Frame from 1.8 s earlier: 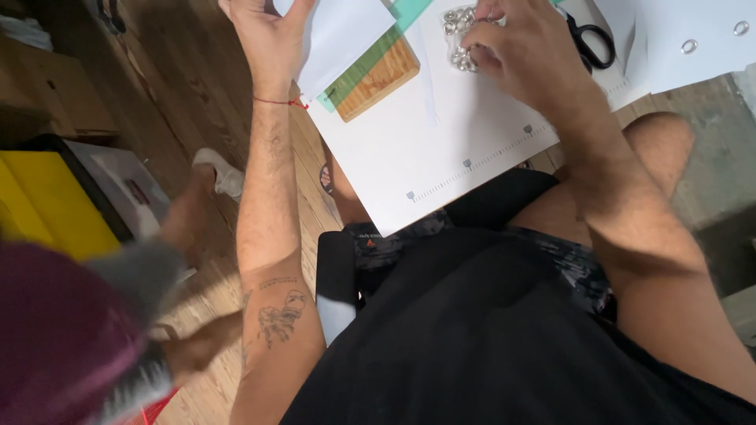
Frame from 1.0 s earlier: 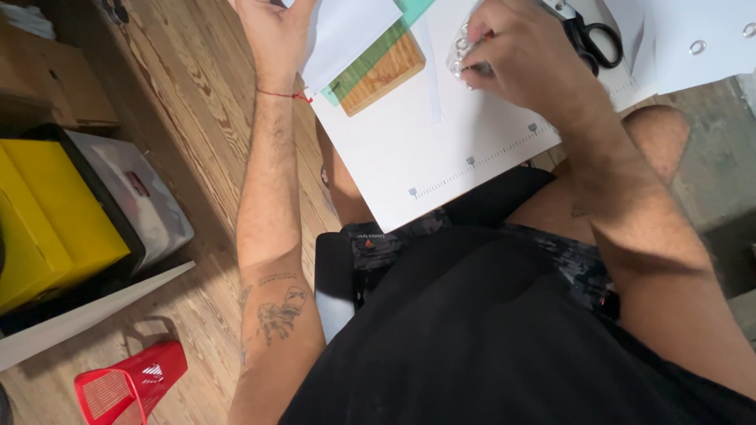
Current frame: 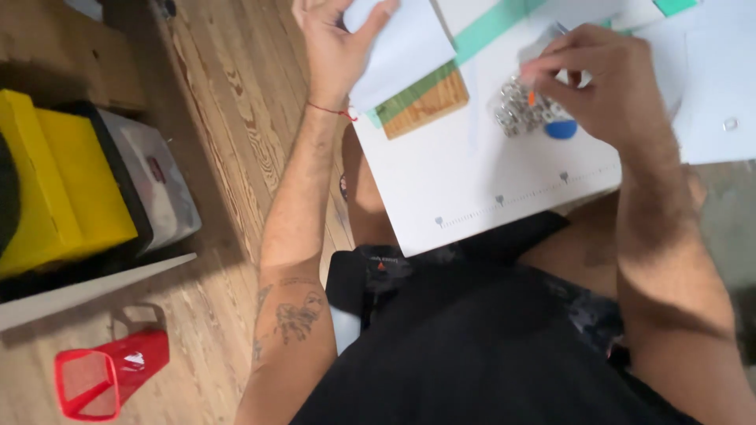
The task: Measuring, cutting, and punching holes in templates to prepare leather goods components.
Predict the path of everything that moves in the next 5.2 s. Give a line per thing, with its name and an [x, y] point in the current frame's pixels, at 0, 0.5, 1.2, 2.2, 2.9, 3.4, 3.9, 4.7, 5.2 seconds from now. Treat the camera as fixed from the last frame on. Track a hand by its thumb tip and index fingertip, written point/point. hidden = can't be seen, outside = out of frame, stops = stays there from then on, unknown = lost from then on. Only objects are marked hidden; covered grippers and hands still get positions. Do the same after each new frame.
small metal eyelet washer: hidden outside [435, 55] outside outside [430, 92] [442, 171] [412, 14] outside
right hand: [523, 74]/[522, 69] outside [435, 51]/[435, 47] [389, 1]/outside outside/[448, 8] [437, 81]/[443, 77] [461, 156]/[464, 178] [423, 4]/[418, 15] outside

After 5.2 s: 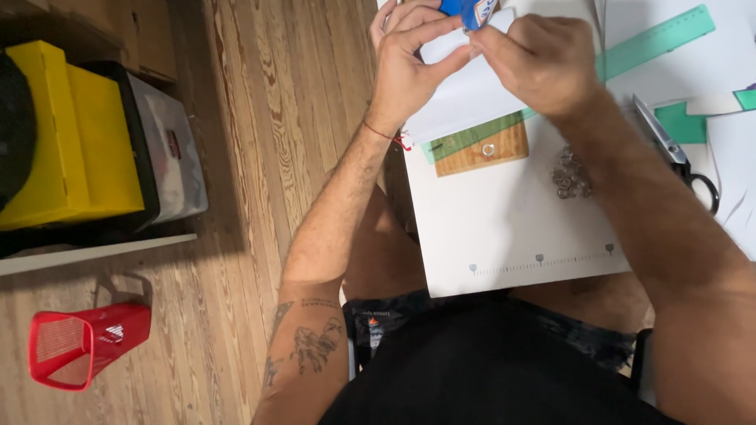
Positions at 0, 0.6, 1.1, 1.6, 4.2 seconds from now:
blue eyelet hand press: [468, 12] [468, 12] [468, 12] [468, 12] outside
right hand: [481, 27]/[479, 32] [482, 29]/[494, 30] [479, 29]/[483, 41] [475, 41]/[495, 50] outside/[686, 36]

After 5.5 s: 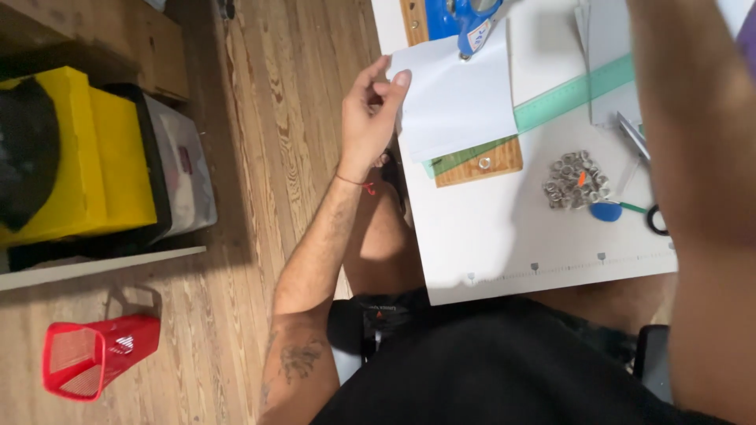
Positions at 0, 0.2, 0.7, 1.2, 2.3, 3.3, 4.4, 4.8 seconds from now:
white paper template: [457, 97] [453, 95] [488, 90] hidden [666, 190] [739, 198] [565, 226] [559, 231]
blue eyelet hand press: [463, 19] [465, 68] stops
left hand: [406, 78]/[389, 54] [401, 81]/[385, 54] [441, 81]/[416, 46] [531, 206]/[534, 204] [543, 214]/[535, 214] [553, 213]/[548, 204] [512, 211]/[520, 194] [524, 226]/[524, 202]
right hand: outside [548, 28]/[551, 29] [525, 49]/[558, 65] unknown

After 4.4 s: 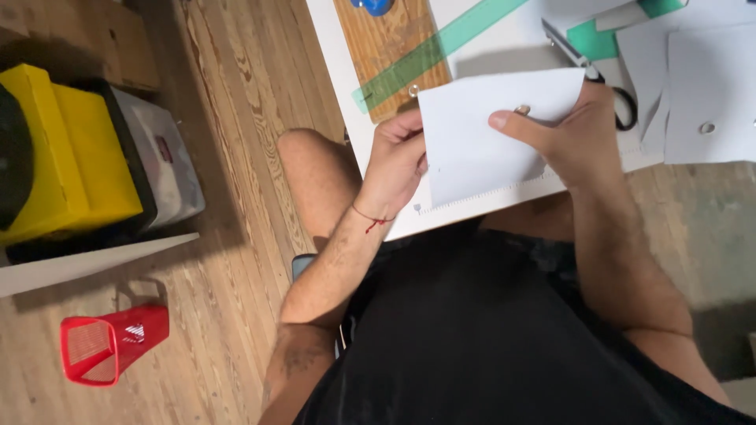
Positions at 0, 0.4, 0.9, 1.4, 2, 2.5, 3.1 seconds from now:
white paper template: [494, 136] [484, 139] [480, 150] [477, 152] [473, 153] [479, 161] [472, 171]
small metal eyelet: hidden hidden [448, 136] [445, 140] [453, 142] [452, 144] [453, 156]
left hand: [447, 132]/[452, 114] [446, 137]/[446, 115] [438, 134]/[447, 118] [432, 135]/[440, 129] [442, 136]/[446, 129] [439, 137]/[427, 119] [445, 150]/[422, 102]
right hand: [493, 118]/[508, 98] [480, 121]/[504, 126] [474, 125]/[495, 127] [473, 130]/[488, 116] [470, 138]/[515, 47] [466, 145]/[488, 149] [465, 155]/[489, 158]

